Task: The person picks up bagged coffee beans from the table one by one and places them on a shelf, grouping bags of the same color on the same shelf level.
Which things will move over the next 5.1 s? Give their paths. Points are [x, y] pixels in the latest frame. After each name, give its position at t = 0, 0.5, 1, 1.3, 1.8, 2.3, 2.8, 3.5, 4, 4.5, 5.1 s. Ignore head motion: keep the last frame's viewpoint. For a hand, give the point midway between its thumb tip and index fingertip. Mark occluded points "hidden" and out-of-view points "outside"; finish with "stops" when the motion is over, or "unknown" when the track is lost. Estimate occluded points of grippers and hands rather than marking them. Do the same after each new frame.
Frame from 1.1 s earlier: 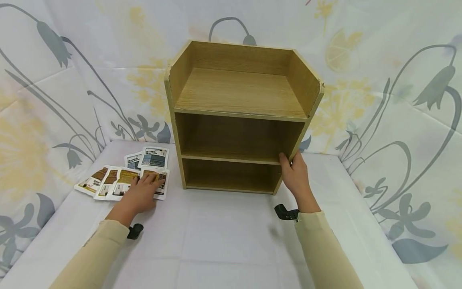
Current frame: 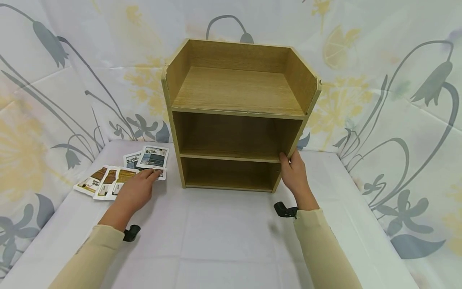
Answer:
white and yellow-brown coffee bag: [150, 177] [145, 169] [150, 161] [150, 155] [155, 150] [163, 146] [179, 136] [200, 124] [221, 116] [246, 113] [261, 109]
left hand: [159, 177] [153, 172] [152, 165] [153, 161] [154, 156] [157, 149] [171, 138] [190, 125] [212, 117] [240, 114] [258, 110]

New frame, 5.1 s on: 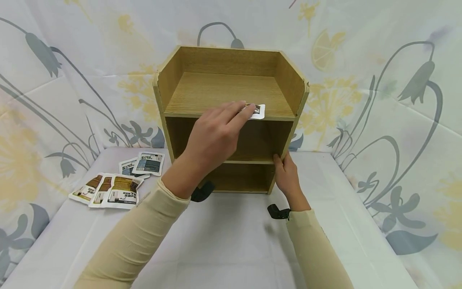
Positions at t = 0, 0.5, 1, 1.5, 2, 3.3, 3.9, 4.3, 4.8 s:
white and yellow-brown coffee bag: [250, 112] [256, 111] [259, 106] [259, 102] [258, 97] stops
left hand: [247, 113] [259, 113] [266, 110] [267, 108] [265, 103] [266, 103] [261, 104] [254, 109] [237, 119]

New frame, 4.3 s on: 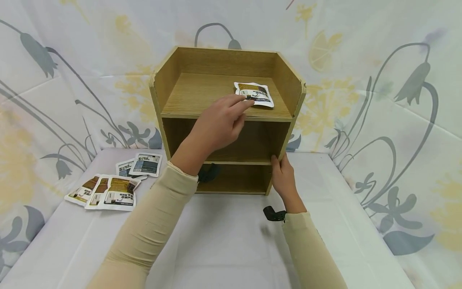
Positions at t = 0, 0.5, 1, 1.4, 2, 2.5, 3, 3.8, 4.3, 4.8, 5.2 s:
white and yellow-brown coffee bag: [121, 193] [121, 193] [121, 193] [121, 193] [121, 193] [121, 193] [121, 193] [121, 193] [121, 193] [121, 193] [130, 186]
left hand: [251, 110] [234, 120] [216, 133] [202, 138] [184, 145] [174, 156] [163, 167] [150, 184] [145, 193] [141, 197] [137, 202]

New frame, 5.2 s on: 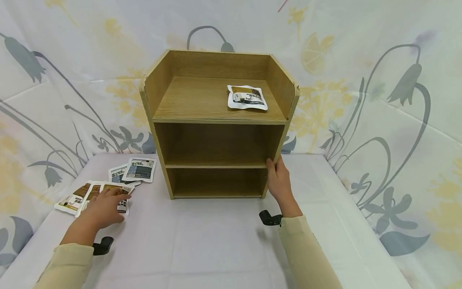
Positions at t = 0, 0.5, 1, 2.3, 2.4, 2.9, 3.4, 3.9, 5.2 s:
white and yellow-brown coffee bag: [115, 197] [118, 199] [119, 199] [117, 192] [117, 191] [125, 189] [124, 186] [138, 178] [166, 142]
left hand: [131, 208] [129, 209] [130, 208] [125, 190] [126, 190] [130, 183] [131, 178] [133, 169] [156, 140]

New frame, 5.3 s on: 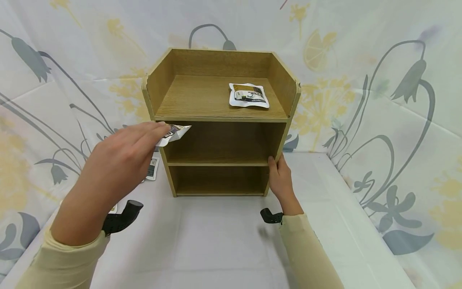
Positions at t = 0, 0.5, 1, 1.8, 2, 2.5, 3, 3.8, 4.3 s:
white and yellow-brown coffee bag: [170, 134] [179, 121] [188, 113] [197, 107] [199, 106] [202, 101] [203, 97] stops
left hand: [161, 134] [170, 119] [181, 111] [195, 106] [196, 106] [201, 103] [207, 101] [211, 99] [208, 101]

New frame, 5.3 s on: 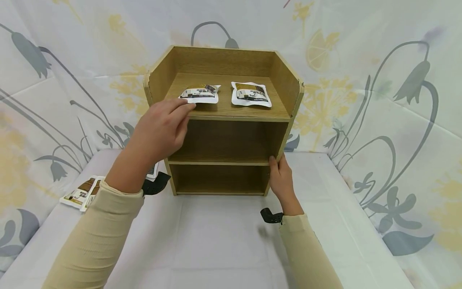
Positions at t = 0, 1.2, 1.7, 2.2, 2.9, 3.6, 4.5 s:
white and brown coffee bag: [93, 190] [93, 190] [93, 190] [93, 190] [93, 190] [93, 190] [115, 189]
left hand: [193, 112] [168, 128] [156, 137] [148, 145] [139, 158] [134, 171] [127, 186]

